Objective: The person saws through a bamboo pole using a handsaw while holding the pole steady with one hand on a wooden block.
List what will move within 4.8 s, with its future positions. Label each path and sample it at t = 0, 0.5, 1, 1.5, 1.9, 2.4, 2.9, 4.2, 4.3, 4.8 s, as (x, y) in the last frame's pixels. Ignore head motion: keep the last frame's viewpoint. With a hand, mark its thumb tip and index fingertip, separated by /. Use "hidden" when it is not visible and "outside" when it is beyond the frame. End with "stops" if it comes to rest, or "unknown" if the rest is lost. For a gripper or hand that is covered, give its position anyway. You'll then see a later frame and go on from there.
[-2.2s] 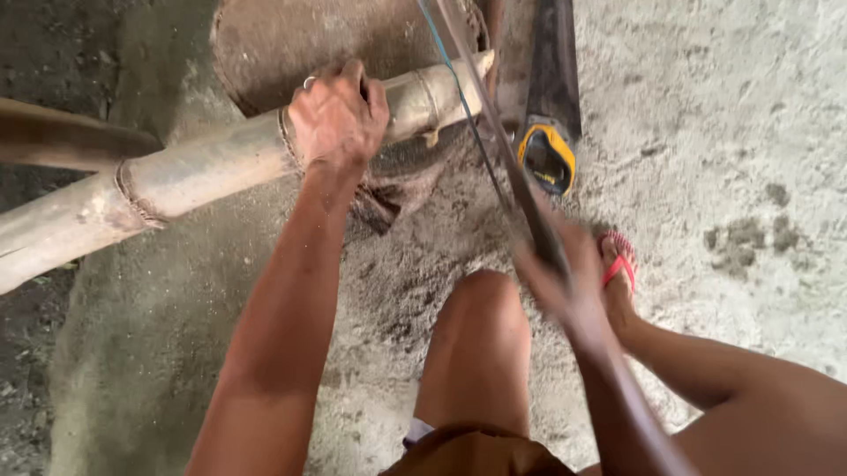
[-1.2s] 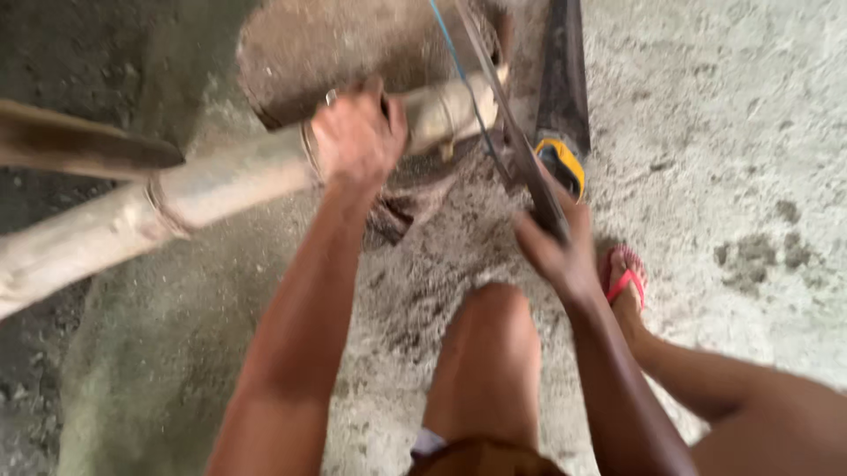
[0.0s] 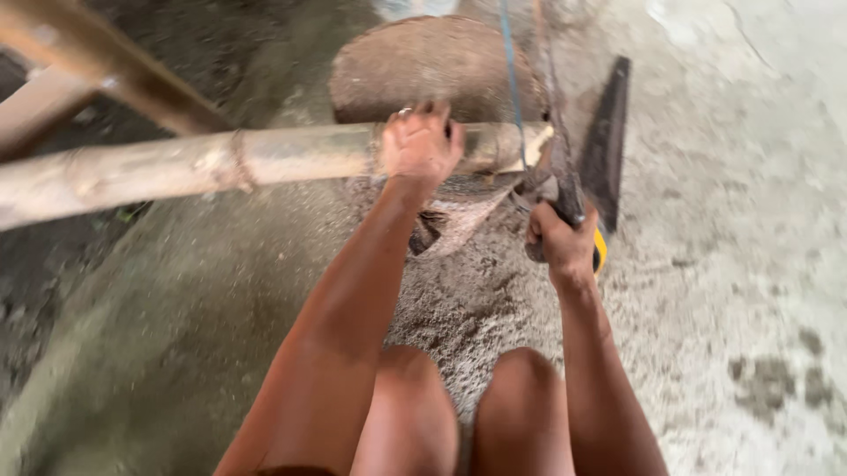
long pale bamboo pole: (245, 159) (153, 178) (174, 164) (229, 168) (256, 171) (249, 165) (234, 124) (265, 128) (252, 131) (171, 170)
hacksaw with blue blade: (543, 99) (505, 102) (532, 110) (557, 139) (674, 209) (633, 266) (625, 236) stops
left hand: (455, 121)/(442, 98) (374, 169)/(366, 146) (267, 193)/(256, 208) (317, 163)/(288, 168) (313, 163)/(309, 171) (306, 155)/(311, 168) (289, 100)/(288, 124) (341, 116)/(343, 125) (279, 123)/(297, 123) (140, 155)/(163, 159)
right hand: (534, 209)/(535, 217) (520, 195)/(523, 188) (530, 195)/(537, 184) (558, 263)/(562, 256) (637, 347)/(670, 312) (604, 352)/(611, 310) (563, 128)/(552, 133) (563, 227)/(592, 209) (518, 150)/(559, 113) (491, 186)/(481, 119)

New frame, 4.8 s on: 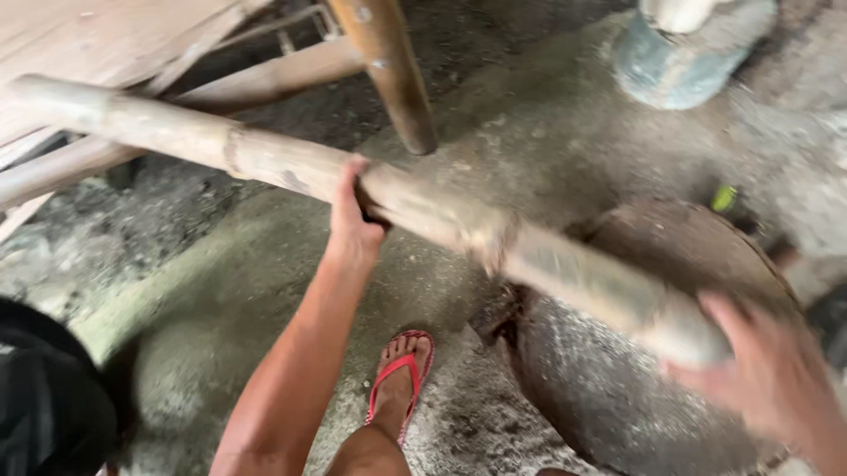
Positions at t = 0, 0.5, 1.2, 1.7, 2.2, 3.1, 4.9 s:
long pale bamboo pole: (377, 193) (416, 134) (475, 170) (534, 207) (522, 200) (411, 117) (482, 146)
hacksaw with blue blade: outside outside outside outside outside outside (840, 449)
left hand: (359, 161)/(369, 165) (371, 65)/(375, 114) (447, 128)/(360, 125) (513, 172)/(478, 113) (585, 292)/(629, 287) (589, 303)/(625, 280) (601, 278)/(644, 267)
right hand: (675, 383)/(708, 302) (620, 365)/(687, 316) (615, 408)/(680, 351) (601, 372)/(670, 325) outside outside (702, 441)/(670, 435)

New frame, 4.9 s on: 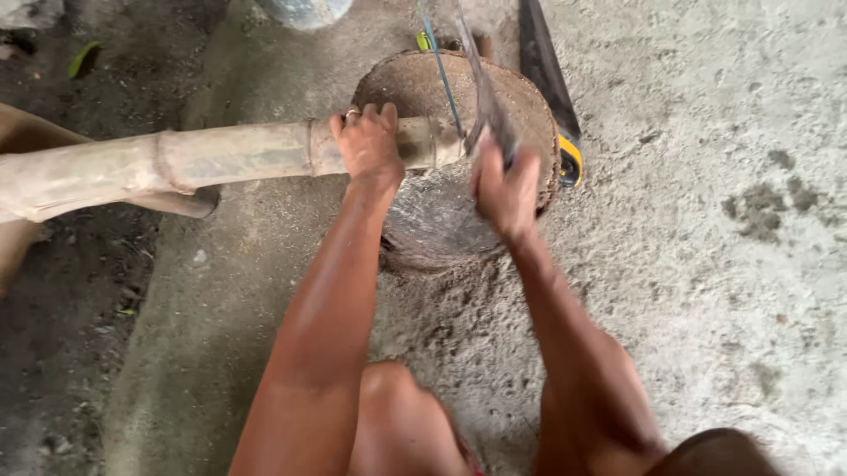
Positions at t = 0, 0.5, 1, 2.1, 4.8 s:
long pale bamboo pole: (199, 157) (210, 152) (215, 152) (197, 171) (201, 159)
hacksaw with blue blade: (466, 73) (480, 111) (486, 163) (484, 220) (481, 215)
right hand: (488, 159)/(479, 177) (496, 204)/(487, 194) (521, 259)/(524, 252) (514, 324)/(506, 329) (518, 312)/(507, 304)

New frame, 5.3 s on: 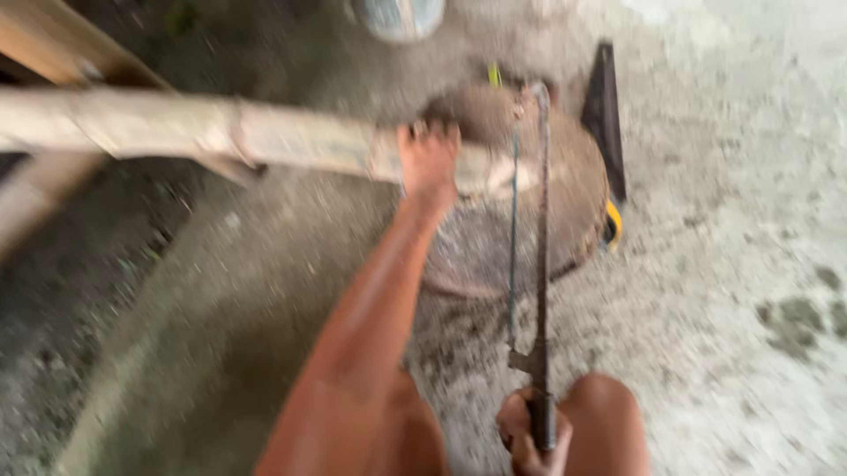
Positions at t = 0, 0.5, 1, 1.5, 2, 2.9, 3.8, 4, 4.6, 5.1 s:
long pale bamboo pole: (238, 131) (131, 112) (138, 132) (184, 142) (155, 134) (227, 139) (235, 136) (233, 136) (242, 127) (251, 134)
hacksaw with blue blade: (532, 258) (526, 224) (529, 224) (550, 240) (526, 260) (507, 185) (500, 231) (496, 225) (524, 303) (543, 236)
left hand: (436, 178)/(447, 135) (435, 159)/(445, 129) (437, 195)/(458, 121) (457, 249)/(450, 207) (430, 188)/(442, 149) (435, 188)/(447, 164) (434, 182)/(453, 146) (432, 180)/(454, 141) (429, 169)/(449, 133) (448, 189)/(470, 142)
right hand: (527, 382)/(522, 380) (513, 329)/(511, 328) (511, 341)/(509, 348) (521, 359)/(524, 335) (522, 389)/(513, 384) (475, 323)/(475, 325) (445, 405)/(466, 420) (425, 404)/(438, 407) (503, 418)/(508, 415) (528, 396)/(510, 407)

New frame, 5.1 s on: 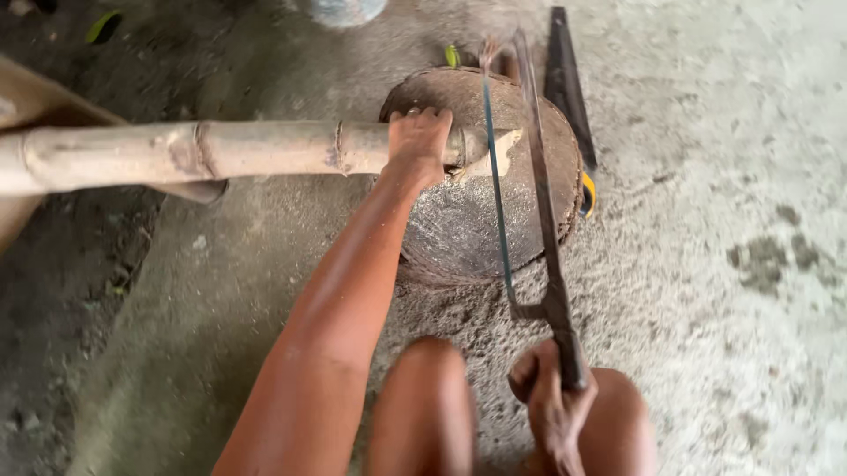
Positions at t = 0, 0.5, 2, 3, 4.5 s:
long pale bamboo pole: (225, 149) (223, 148) (244, 152) stops
hacksaw with blue blade: (527, 198) (499, 133) (494, 219) (501, 219) (508, 225)
left hand: (427, 173)/(440, 124) (415, 174)/(443, 114) (415, 187)/(432, 127) (420, 189)/(436, 121) (414, 180)/(436, 120)
right hand: (540, 351)/(526, 366) (496, 256)/(487, 264) (490, 364)/(491, 368) (497, 353)/(497, 358) (509, 370)/(503, 396)

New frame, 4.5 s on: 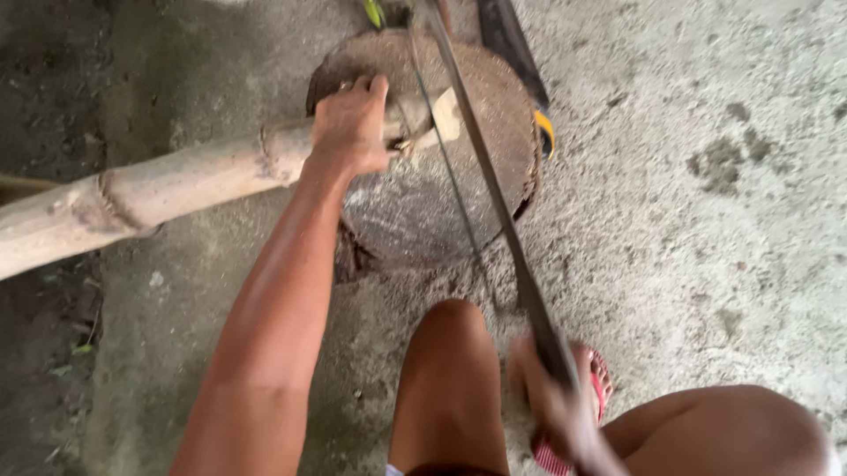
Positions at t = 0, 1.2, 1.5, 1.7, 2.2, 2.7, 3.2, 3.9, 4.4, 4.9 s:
long pale bamboo pole: (172, 185) (180, 191) (181, 189) (184, 186) (198, 177) (212, 191) (229, 191) (235, 219) (220, 194) (229, 204)
hacksaw with blue blade: (483, 192) (455, 100) (472, 123) (523, 114) (517, 112) (513, 81) stops
left hand: (372, 162)/(377, 87) (360, 149)/(381, 99) (363, 159)/(377, 97) (372, 156)/(378, 103) (375, 166)/(380, 99) (399, 179)/(400, 129) (386, 203)/(399, 137) (212, 207)/(211, 192) (198, 187)/(207, 165) (306, 186)/(317, 144)
right hand: (518, 342)/(517, 368) (473, 196)/(474, 229) (474, 233)/(474, 252) (520, 221)/(519, 239) (488, 247)/(522, 229) (438, 190)/(436, 121) (453, 181)/(456, 128) (384, 217)/(363, 165) (376, 192)/(341, 124) (459, 176)/(465, 157)

